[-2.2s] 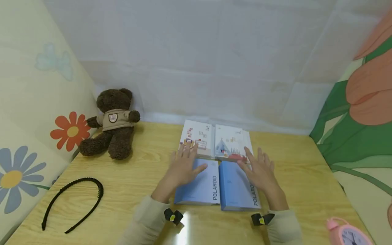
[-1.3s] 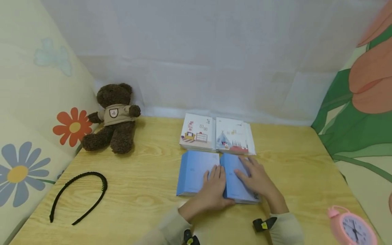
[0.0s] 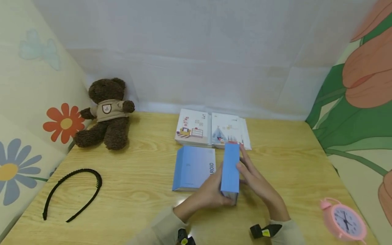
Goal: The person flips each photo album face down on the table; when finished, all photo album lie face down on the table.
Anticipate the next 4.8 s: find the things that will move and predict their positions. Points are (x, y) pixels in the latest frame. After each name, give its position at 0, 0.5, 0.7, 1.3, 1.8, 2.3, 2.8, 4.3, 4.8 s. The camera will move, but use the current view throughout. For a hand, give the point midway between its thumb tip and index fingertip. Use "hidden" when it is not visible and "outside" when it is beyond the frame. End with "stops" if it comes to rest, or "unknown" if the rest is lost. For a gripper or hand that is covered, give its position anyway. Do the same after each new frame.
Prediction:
blue Polaroid photo album: (230, 171) (240, 174) (238, 176) stops
blue Polaroid photo album: (195, 168) (195, 168) (195, 168) (195, 168) (196, 169) (193, 170) (190, 170) (190, 163) (183, 174)
left hand: (220, 178) (220, 181) (221, 184) (204, 179) (170, 175) (170, 177) (169, 175) (175, 174) (168, 182)
right hand: (228, 153) (236, 156) (240, 162) (229, 155) (189, 154) (184, 158) (174, 160) (186, 150) (188, 169)

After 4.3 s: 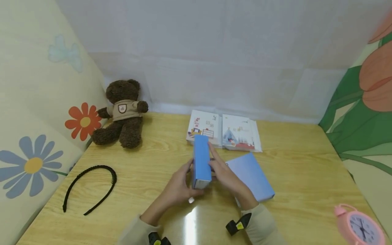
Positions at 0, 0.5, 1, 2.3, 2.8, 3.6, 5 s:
blue Polaroid photo album: (202, 163) (194, 173) stops
left hand: (186, 173) (179, 181) (196, 148) (215, 132) (229, 128) (231, 133) (192, 128)
right hand: (197, 149) (199, 169) (219, 138) (227, 119) (232, 105) (234, 109) (219, 119)

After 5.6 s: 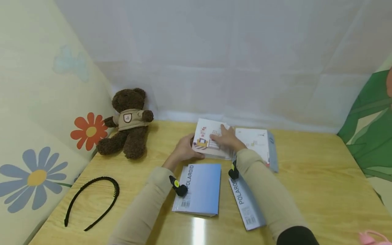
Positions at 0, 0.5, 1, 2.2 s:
white illustrated photo album with pink spine: (212, 139) (209, 140) (204, 135) (210, 133)
left hand: (190, 144) (187, 144) (188, 134) (195, 145)
right hand: (204, 129) (198, 129) (196, 117) (206, 117)

